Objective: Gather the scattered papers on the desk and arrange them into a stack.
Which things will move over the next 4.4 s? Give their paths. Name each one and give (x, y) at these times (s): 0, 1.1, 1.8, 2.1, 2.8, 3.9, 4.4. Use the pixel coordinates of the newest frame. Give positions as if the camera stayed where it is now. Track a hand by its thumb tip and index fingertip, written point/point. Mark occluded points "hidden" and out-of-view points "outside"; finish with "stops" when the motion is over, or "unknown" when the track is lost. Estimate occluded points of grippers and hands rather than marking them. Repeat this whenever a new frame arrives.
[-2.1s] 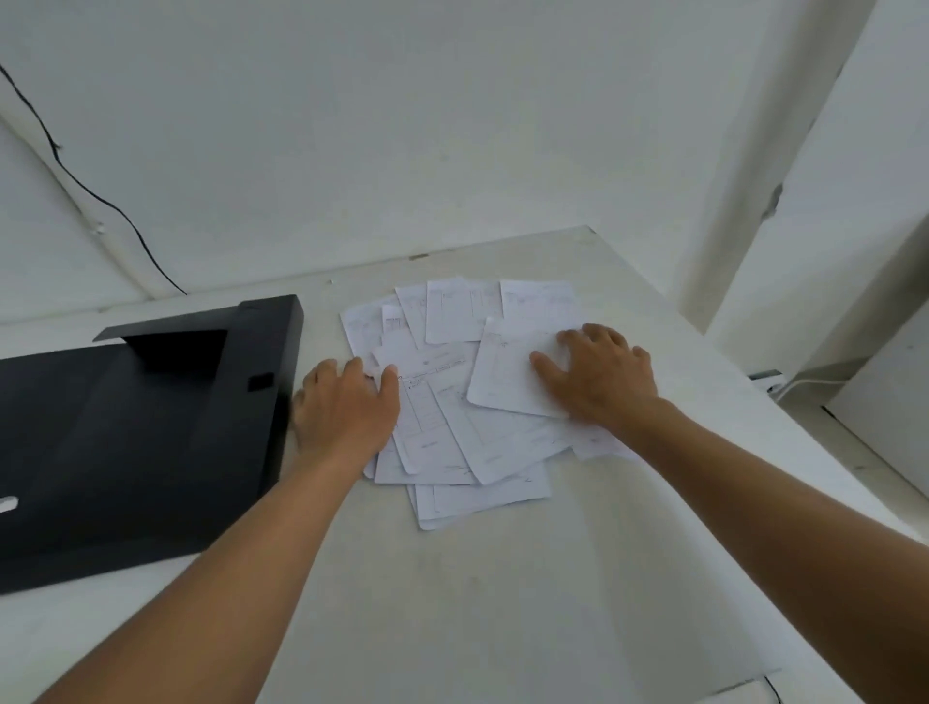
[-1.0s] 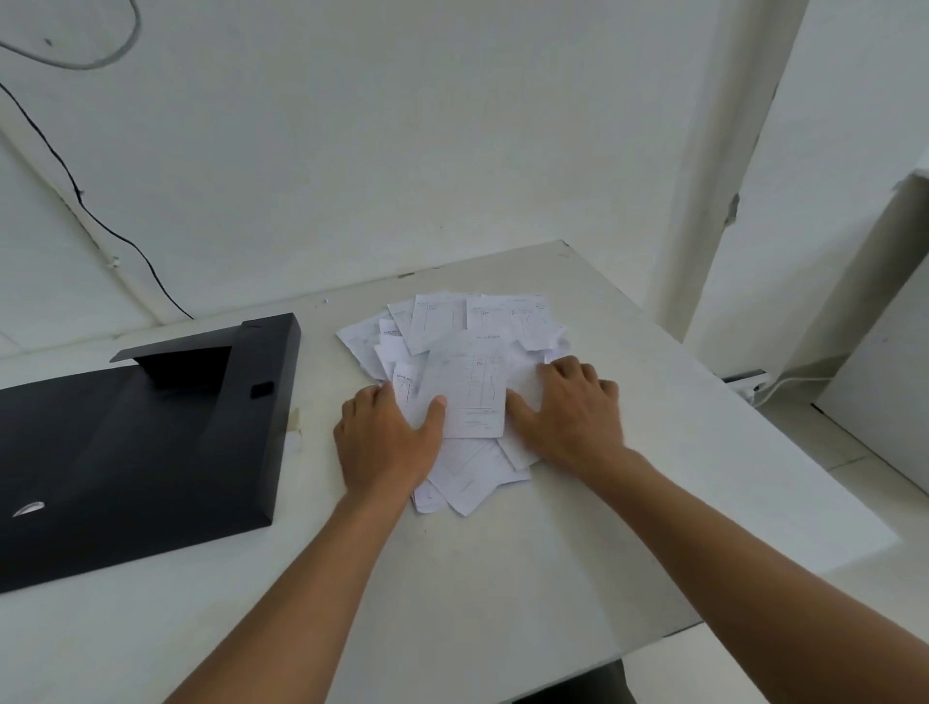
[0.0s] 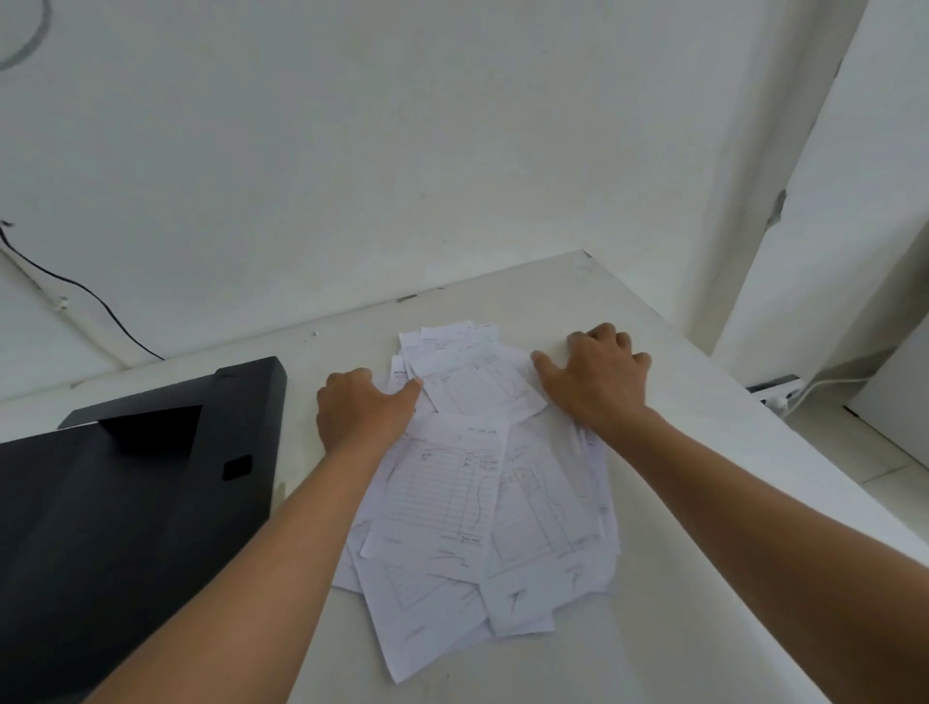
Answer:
stack of white paper receipts: (472, 486) (470, 498) (473, 492) (473, 498) (487, 509) (487, 457) (499, 452)
left hand: (422, 374)/(373, 396) (449, 493)/(389, 476) (449, 491)/(398, 477) (434, 501)/(413, 498) (455, 488)/(422, 466) (416, 396)/(413, 386) (444, 406)/(441, 409)
right hand: (541, 350)/(574, 351) (497, 474)/(552, 432) (510, 483)/(550, 453) (505, 482)/(529, 456) (519, 481)/(522, 440) (519, 390)/(521, 379) (562, 403)/(544, 386)

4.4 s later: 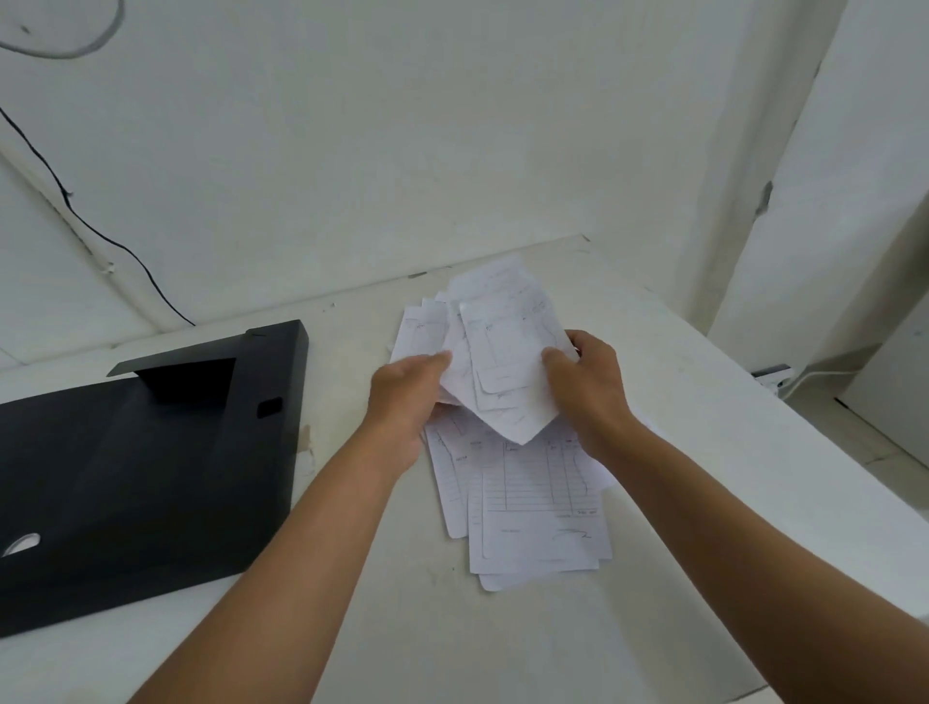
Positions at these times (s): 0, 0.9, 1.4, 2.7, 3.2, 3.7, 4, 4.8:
stack of white paper receipts: (501, 399) (481, 427) (483, 436) (485, 435) (476, 443) (466, 441) (463, 368) (460, 433)
left hand: (453, 354)/(450, 360) (425, 347)/(385, 349) (433, 347)/(398, 345) (451, 366)/(411, 358) (439, 378)/(421, 367) (422, 380)/(385, 355) (432, 335)/(413, 355) (440, 434)/(413, 443)
right hand: (558, 355)/(542, 343) (504, 348)/(560, 337) (484, 356)/(507, 337) (486, 363)/(532, 353) (471, 377)/(523, 350) (470, 381)/(492, 362) (489, 354)/(489, 328) (495, 422)/(551, 404)

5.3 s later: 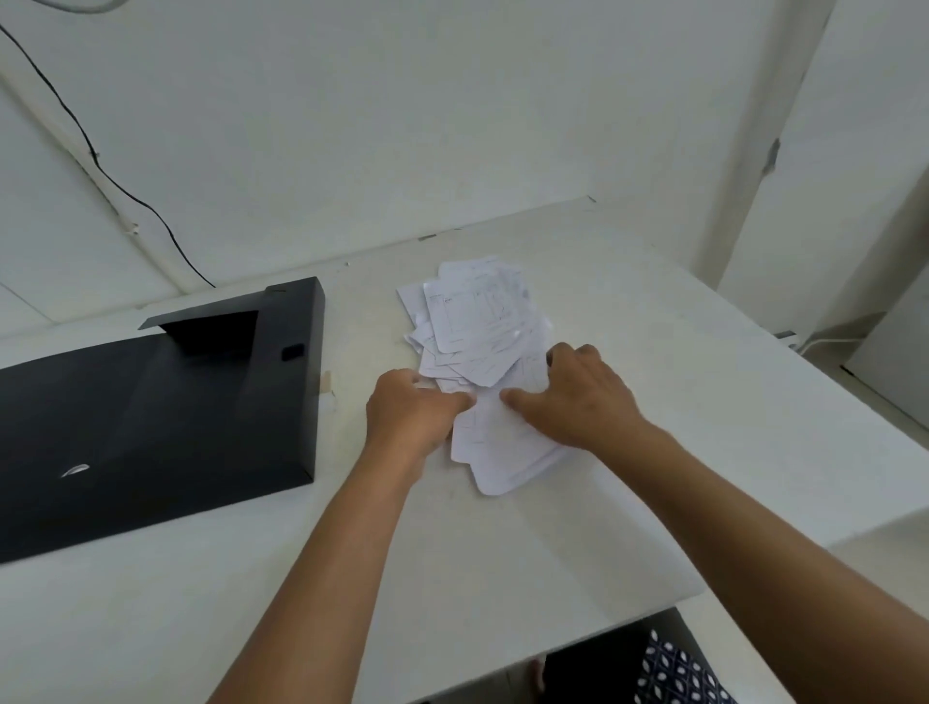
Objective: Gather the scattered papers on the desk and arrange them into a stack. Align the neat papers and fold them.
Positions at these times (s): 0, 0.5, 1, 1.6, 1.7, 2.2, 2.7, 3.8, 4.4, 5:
stack of white paper receipts: (483, 370) (495, 369) (521, 383) (538, 387) (543, 385) (568, 370) (601, 316) (497, 350) (487, 362) (480, 251)
left hand: (478, 395)/(445, 382) (480, 379)/(465, 390) (483, 369)/(474, 355) (543, 394)/(508, 352) (532, 389)/(501, 350) (525, 390)/(499, 351) (528, 390)/(504, 352) (453, 350)/(436, 359) (462, 347)/(435, 349) (465, 284)/(452, 276)
right hand: (504, 385)/(545, 369) (557, 405)/(557, 398) (604, 404)/(600, 414) (614, 396)/(633, 409) (632, 382)/(648, 398) (653, 359)/(657, 369) (744, 307)/(729, 298) (514, 317)/(575, 312) (499, 341)/(532, 326) (501, 261)/(516, 230)

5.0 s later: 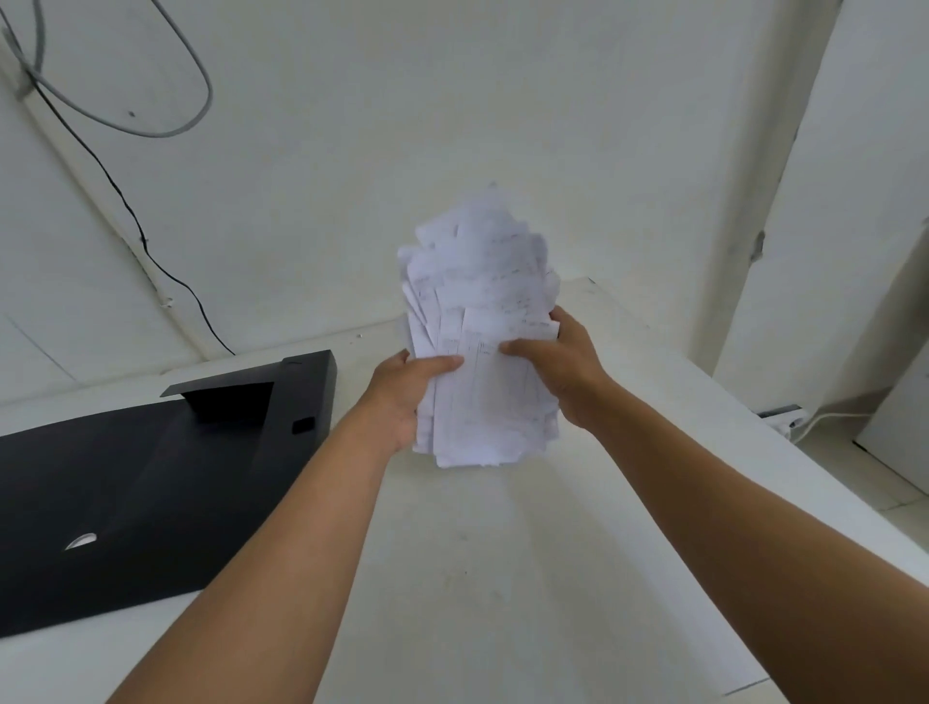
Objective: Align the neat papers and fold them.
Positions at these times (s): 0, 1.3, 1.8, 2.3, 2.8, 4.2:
stack of white paper receipts: (482, 337) (474, 311) (476, 326) (475, 326) (482, 331) (487, 349)
left hand: (467, 367)/(456, 358) (438, 352)/(416, 336) (458, 341)/(432, 329) (455, 336)/(447, 330) (419, 288)/(439, 321) (492, 334)/(469, 327)
right hand: (501, 347)/(516, 318) (495, 342)/(517, 303) (500, 344)/(511, 316) (505, 326)/(511, 312) (528, 301)/(523, 304) (527, 287)/(524, 262)

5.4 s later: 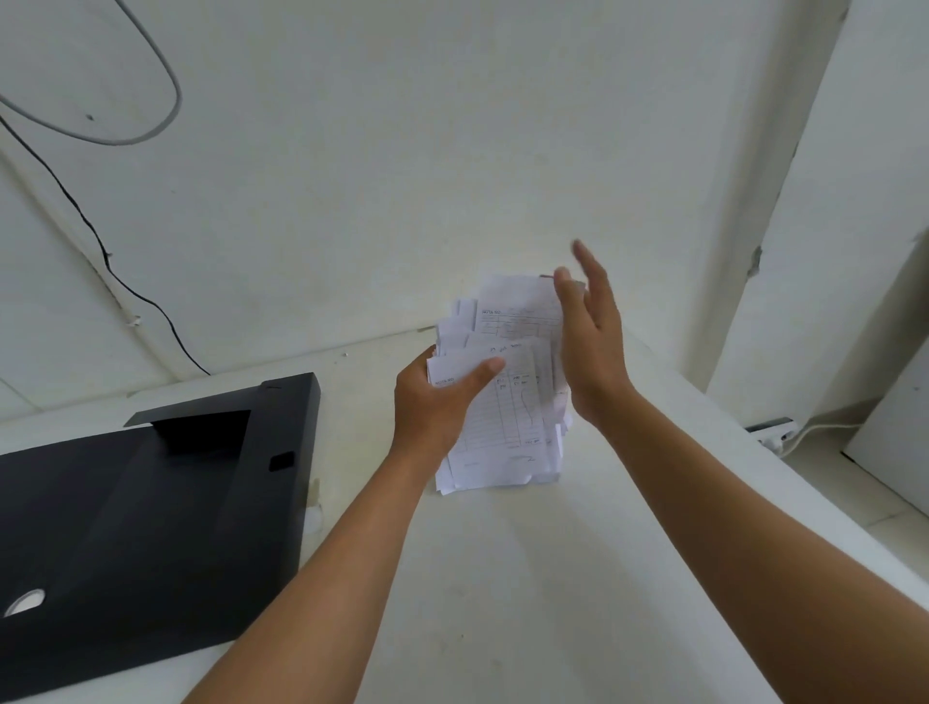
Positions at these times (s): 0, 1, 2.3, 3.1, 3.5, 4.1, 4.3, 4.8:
stack of white paper receipts: (501, 385) (484, 382) (480, 380) (478, 386) (477, 378) (479, 370) stops
left hand: (500, 357)/(478, 353) (437, 306)/(446, 333) (467, 365)/(444, 347) (442, 330)/(443, 332) (459, 323)/(450, 336) (453, 396)/(446, 387) (453, 399)/(437, 365) (455, 384)/(452, 384)
right hand: (562, 273)/(560, 249) (506, 304)/(498, 325) (527, 326)/(524, 318) (492, 328)/(514, 306) (495, 386)/(503, 350) (513, 395)/(514, 373) (503, 401)/(513, 377) (507, 393)/(510, 361)

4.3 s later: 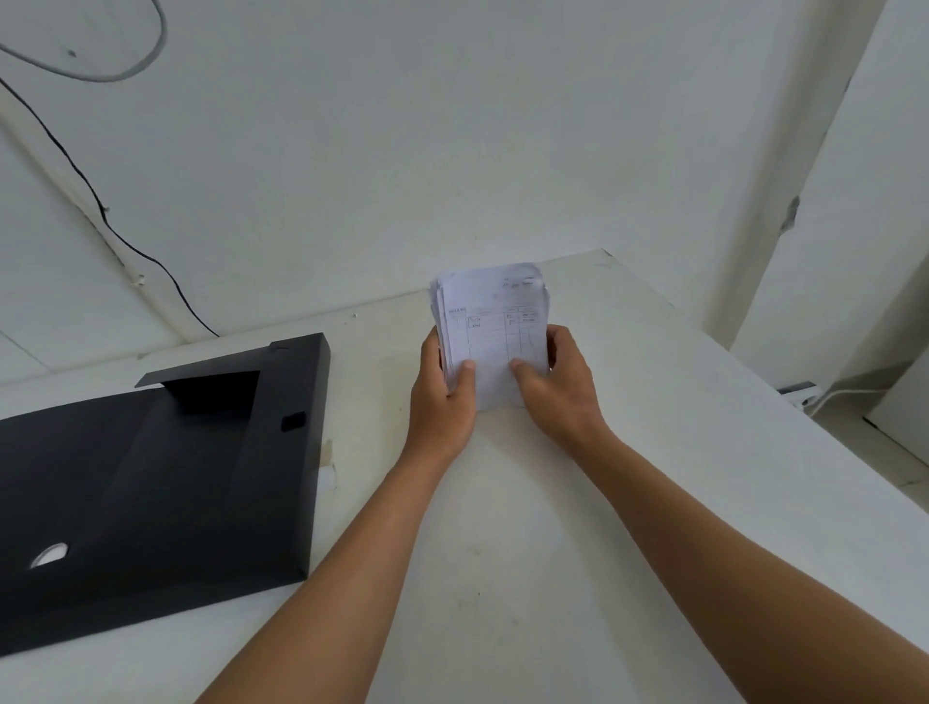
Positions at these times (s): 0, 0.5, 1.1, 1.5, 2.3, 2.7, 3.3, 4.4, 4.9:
stack of white paper receipts: (492, 334) (498, 331) (494, 354) (494, 364) (495, 369) (495, 365) (494, 348) (482, 325) (482, 331)
left hand: (467, 358)/(451, 324) (470, 343)/(466, 343) (452, 346)/(443, 343) (468, 309)/(437, 323) (429, 324)/(435, 319) (436, 306)/(442, 332) (417, 298)/(439, 325) (454, 328)/(455, 316) (444, 330)/(453, 342)
right hand: (520, 361)/(530, 335) (524, 352)/(527, 319) (530, 321)/(543, 305) (527, 304)/(539, 320) (545, 305)/(542, 323) (540, 293)/(547, 316) (546, 287)/(540, 313) (519, 332)/(531, 327) (521, 346)/(514, 350)

